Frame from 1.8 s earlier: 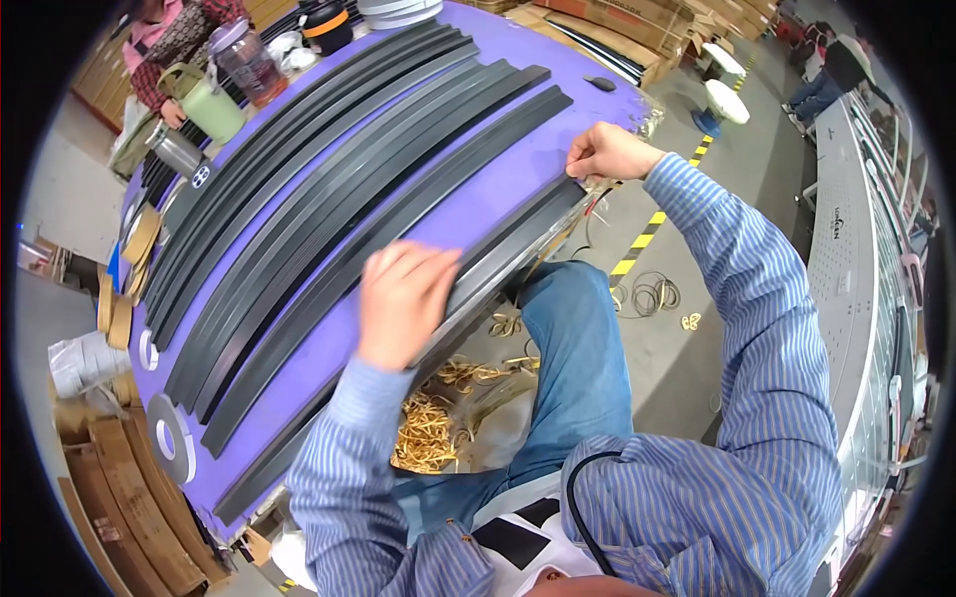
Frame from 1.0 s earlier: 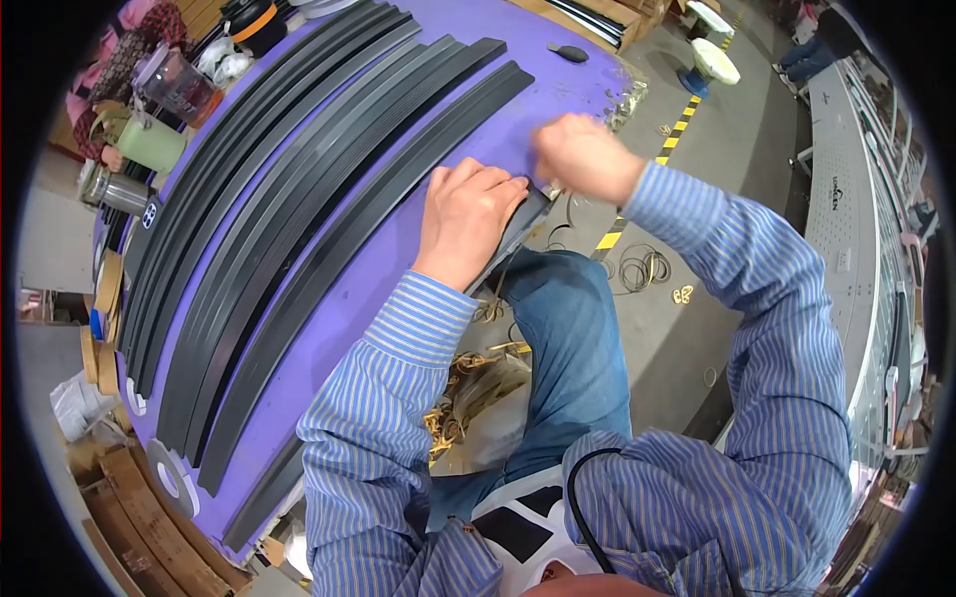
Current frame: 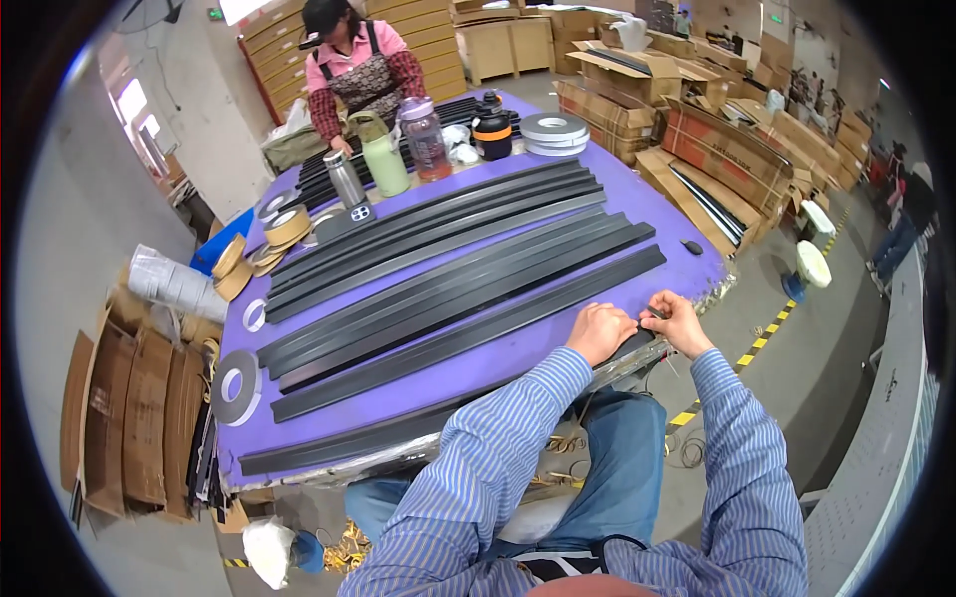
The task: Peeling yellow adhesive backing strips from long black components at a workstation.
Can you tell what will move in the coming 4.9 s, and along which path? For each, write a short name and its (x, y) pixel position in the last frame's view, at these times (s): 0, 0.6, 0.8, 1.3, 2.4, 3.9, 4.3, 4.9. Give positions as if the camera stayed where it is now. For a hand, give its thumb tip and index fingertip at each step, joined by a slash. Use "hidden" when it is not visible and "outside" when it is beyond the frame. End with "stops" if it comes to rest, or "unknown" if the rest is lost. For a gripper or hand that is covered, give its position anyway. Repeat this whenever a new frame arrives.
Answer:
long black plastic trim strip: (448, 418) (447, 399) (427, 410) (421, 431) (440, 227) (453, 235) (433, 249) (433, 249)
long black plastic trim strip: (478, 333) (478, 333) (478, 333) (478, 333) (478, 333) (478, 333) (492, 344) (493, 376)
long black plastic trim strip: (466, 303) (466, 303) (466, 303) (466, 303) (466, 303) (466, 303) (466, 303) (478, 330)
long black plastic trim strip: (454, 287) (454, 287) (454, 287) (454, 287) (454, 287) (454, 287) (469, 290) (464, 315)
thin black adhesive tape length with yellow backing: (657, 316) (670, 327) (674, 330) hidden hidden (671, 341) (676, 310) (673, 329)
left hand: (634, 333)/(631, 327) (386, 416)/(384, 410) (293, 444)/(291, 438) (235, 456)/(231, 448) (366, 286)/(361, 256) (431, 265)/(426, 232) (450, 329)/(446, 286) (451, 360)/(454, 322)
right hand: (645, 322)/(652, 308) (659, 303)/(664, 293) (661, 305)/(665, 294) (657, 309)/(659, 298) (690, 306)/(687, 304) (683, 300)/(681, 299) (662, 258)/(668, 253) (662, 290)/(668, 281)

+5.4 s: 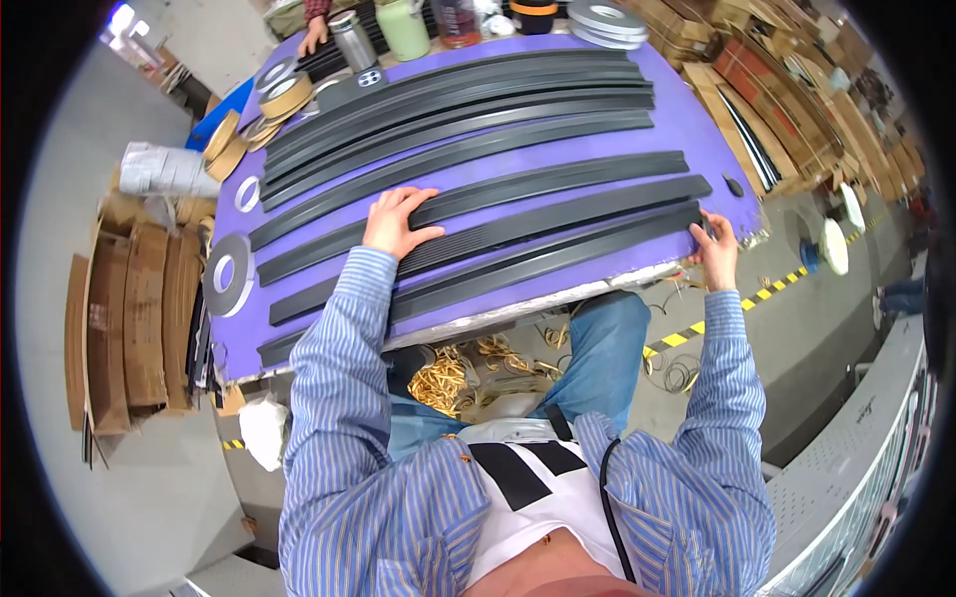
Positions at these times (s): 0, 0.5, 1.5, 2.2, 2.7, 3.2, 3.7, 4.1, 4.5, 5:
long black plastic trim strip: (485, 279) (496, 279) (513, 267) (513, 281) (498, 283) (486, 289) (467, 286) (498, 265) (474, 256) (465, 273)
long black plastic trim strip: (481, 240) (481, 240) (497, 235) (490, 245) (490, 245) (490, 245) (490, 245) (498, 230) (481, 220) (471, 232)
long black plastic trim strip: (439, 161) (439, 161) (439, 161) (481, 165) (465, 168) (448, 173) (440, 172) stops
thin black adhesive tape length with yellow backing: (690, 266) (690, 268) (686, 268) (693, 272) (699, 272) (702, 267) (704, 274) (716, 269) (707, 269) (690, 269)
left hand: (441, 224)/(436, 194) (442, 225)/(440, 193) (460, 238)/(469, 223) (445, 186)/(441, 157) (439, 185)/(428, 153) (405, 179)/(386, 154) (284, 321)/(246, 321) (294, 289)/(270, 286) (266, 283)/(262, 286) (244, 293)/(255, 293)
right hand: (697, 227)/(706, 221) (704, 227)/(711, 223) (699, 227)/(708, 225) (705, 232)/(714, 230) (708, 235)/(717, 230) (708, 231)/(716, 227) (711, 228)/(719, 225) (716, 225)/(726, 220) (712, 224)/(721, 220) (696, 229)/(707, 218)

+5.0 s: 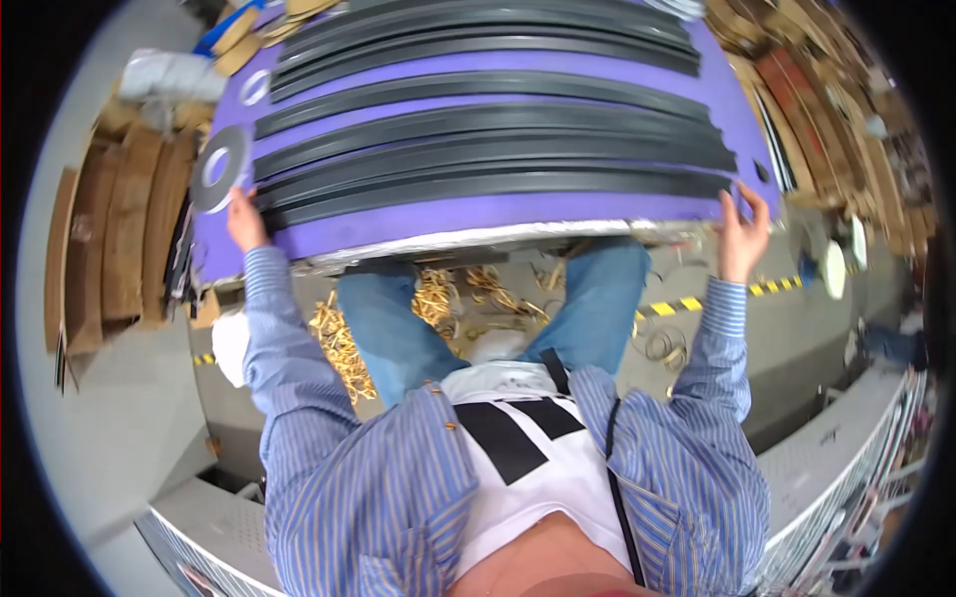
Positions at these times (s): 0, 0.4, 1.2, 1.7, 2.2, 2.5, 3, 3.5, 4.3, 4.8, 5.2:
long black plastic trim strip: (481, 187) (343, 204) stops
long black plastic trim strip: (485, 154) (473, 135) stops
long black plastic trim strip: (481, 122) (465, 102) stops
thin black adhesive tape length with yellow backing: (714, 236) (548, 220) (369, 258) (420, 278) (356, 232) (347, 232) (378, 314) (359, 215) (475, 244) (422, 254) (359, 310)
left hand: (235, 185)/(246, 187) (391, 192)/(390, 162) (393, 258)/(409, 257) (404, 259)/(417, 248) (363, 248)/(371, 232) (347, 253)/(348, 234) (393, 275)/(404, 268) (361, 256)/(353, 229) (122, 251)/(121, 232) (92, 295)/(89, 283) (82, 339)/(79, 324)
right hand: (728, 198)/(741, 191) (577, 218)/(534, 177) (347, 226)/(320, 210) (368, 123)/(361, 124) (336, 215)/(335, 226) (333, 217)/(327, 229) (323, 272)/(323, 274) (261, 202)/(279, 201) (636, 291)/(632, 277) (689, 255)/(683, 232) (604, 336)/(588, 306)

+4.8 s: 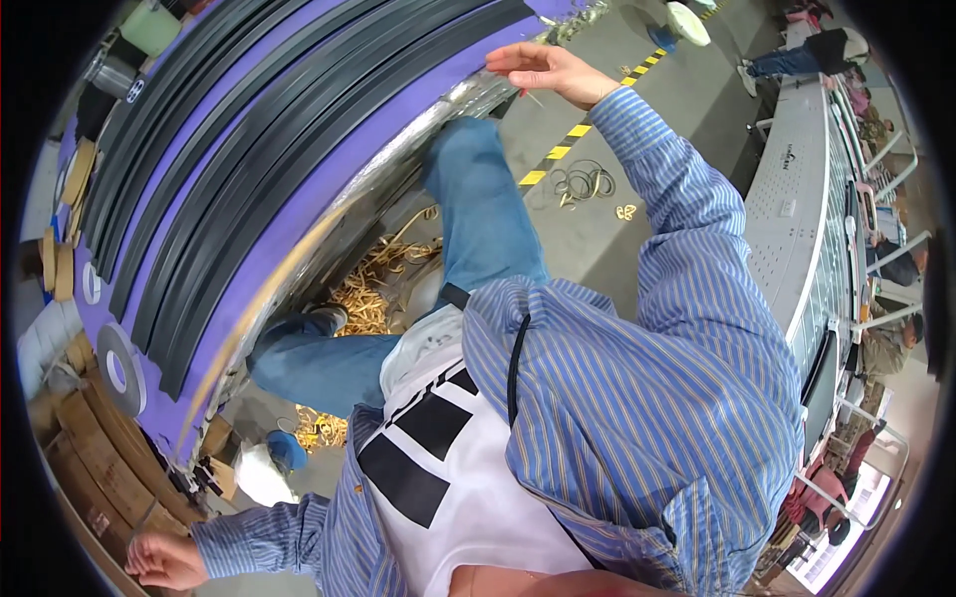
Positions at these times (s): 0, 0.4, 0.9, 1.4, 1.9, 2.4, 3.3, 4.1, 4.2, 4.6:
thin black adhesive tape length with yellow backing: (261, 298) (276, 385) (266, 388) (283, 308) (279, 340) (260, 364) (459, 240) (413, 193) (410, 190) (419, 210)
left hand: (134, 570)/(124, 563) outside (157, 585)/(146, 575) (155, 556)/(157, 556) (161, 455)/(164, 440) (220, 368)/(225, 357) (334, 363)/(336, 359) (283, 343)/(282, 334) (288, 343)/(286, 331) (299, 340)/(303, 332)
right hand: (513, 84)/(493, 71) (506, 215)/(469, 203) (535, 187)/(519, 175) (574, 100)/(580, 118) (468, 205)/(424, 177) (298, 371)/(282, 343) (402, 273)/(409, 280) (343, 237)/(344, 241) (368, 240)/(360, 237) (364, 243)/(366, 256)

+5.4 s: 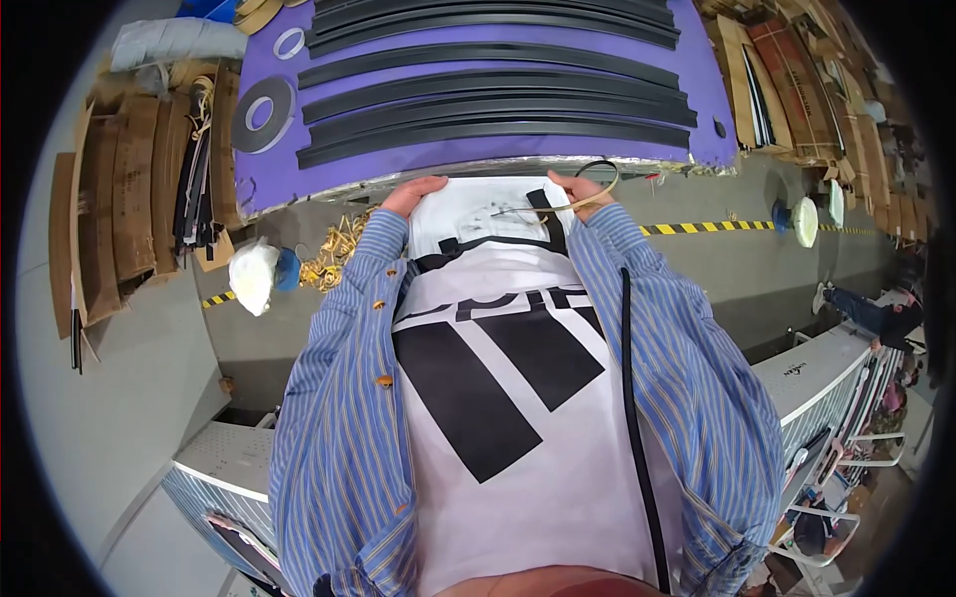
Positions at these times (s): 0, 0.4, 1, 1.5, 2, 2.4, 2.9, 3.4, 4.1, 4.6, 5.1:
thin black adhesive tape length with yellow backing: (603, 191) (598, 196) (591, 227) (679, 272) (646, 260) (617, 251) (630, 244) (635, 264) (632, 260) (627, 250) (601, 216)
left hand: (439, 181)/(445, 183) (437, 183)/(443, 185) (425, 195)/(420, 188) (491, 241)/(495, 198) (573, 283)/(589, 258) (455, 290)/(465, 257) (472, 263)/(478, 256) (489, 262)/(509, 245) (581, 283)/(589, 281) (434, 249)/(450, 241) (475, 281)/(476, 278)
right hand: (545, 173)/(541, 180) (543, 172)/(540, 179) (594, 196)/(596, 203) (663, 263)/(662, 268) (686, 277)/(684, 277) (614, 250)/(614, 259) (616, 256)/(617, 263) (614, 263)/(615, 268) (614, 262)/(616, 269) (614, 253)/(615, 260) (597, 214)/(597, 222)

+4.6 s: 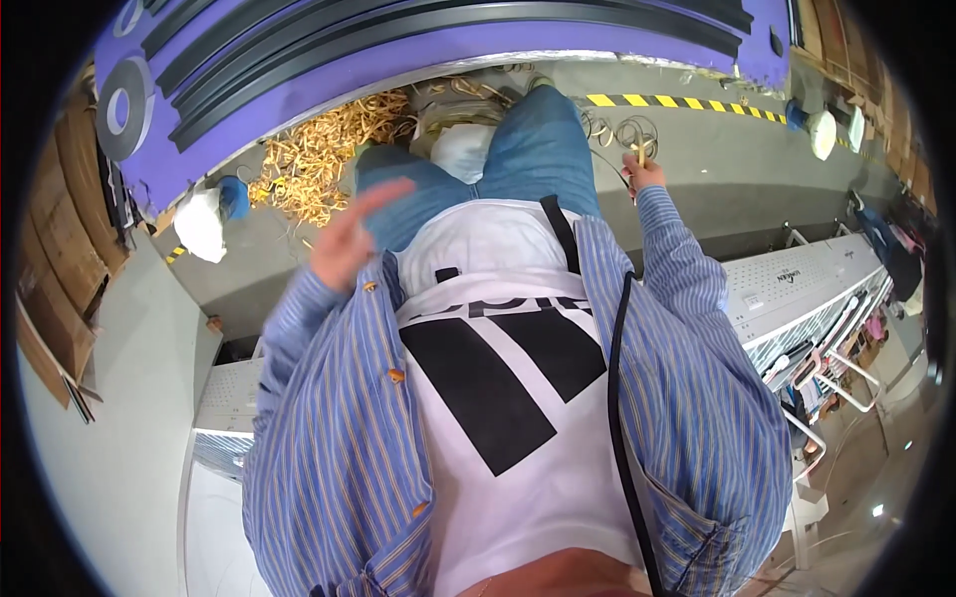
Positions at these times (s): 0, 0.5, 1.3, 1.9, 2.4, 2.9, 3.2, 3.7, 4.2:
long black plastic trim strip: (433, 19) (433, 19) (433, 19) (433, 19) (433, 19) (433, 19) (433, 19) (433, 19) (373, 26)
thin black adhesive tape length with yellow backing: (641, 154) (613, 115) (579, 124) (466, 186) (429, 132) (430, 119) (493, 146) (478, 168) (485, 123)
left hand: (368, 220)/(394, 182) (442, 200)/(444, 191) (389, 130)/(382, 118) (438, 179)/(448, 154) (306, 162)/(311, 137) (401, 104)/(414, 86) (450, 117)/(473, 114) (430, 140)/(454, 135) (188, 128)/(163, 151)
right hand: (624, 157)/(625, 163) (609, 113)/(606, 120) (588, 137)/(574, 138) (489, 195)/(483, 193) (578, 146)/(580, 143) (565, 87)/(557, 77) (446, 80)/(411, 98) (428, 100)/(409, 119) (427, 27)/(413, 33)

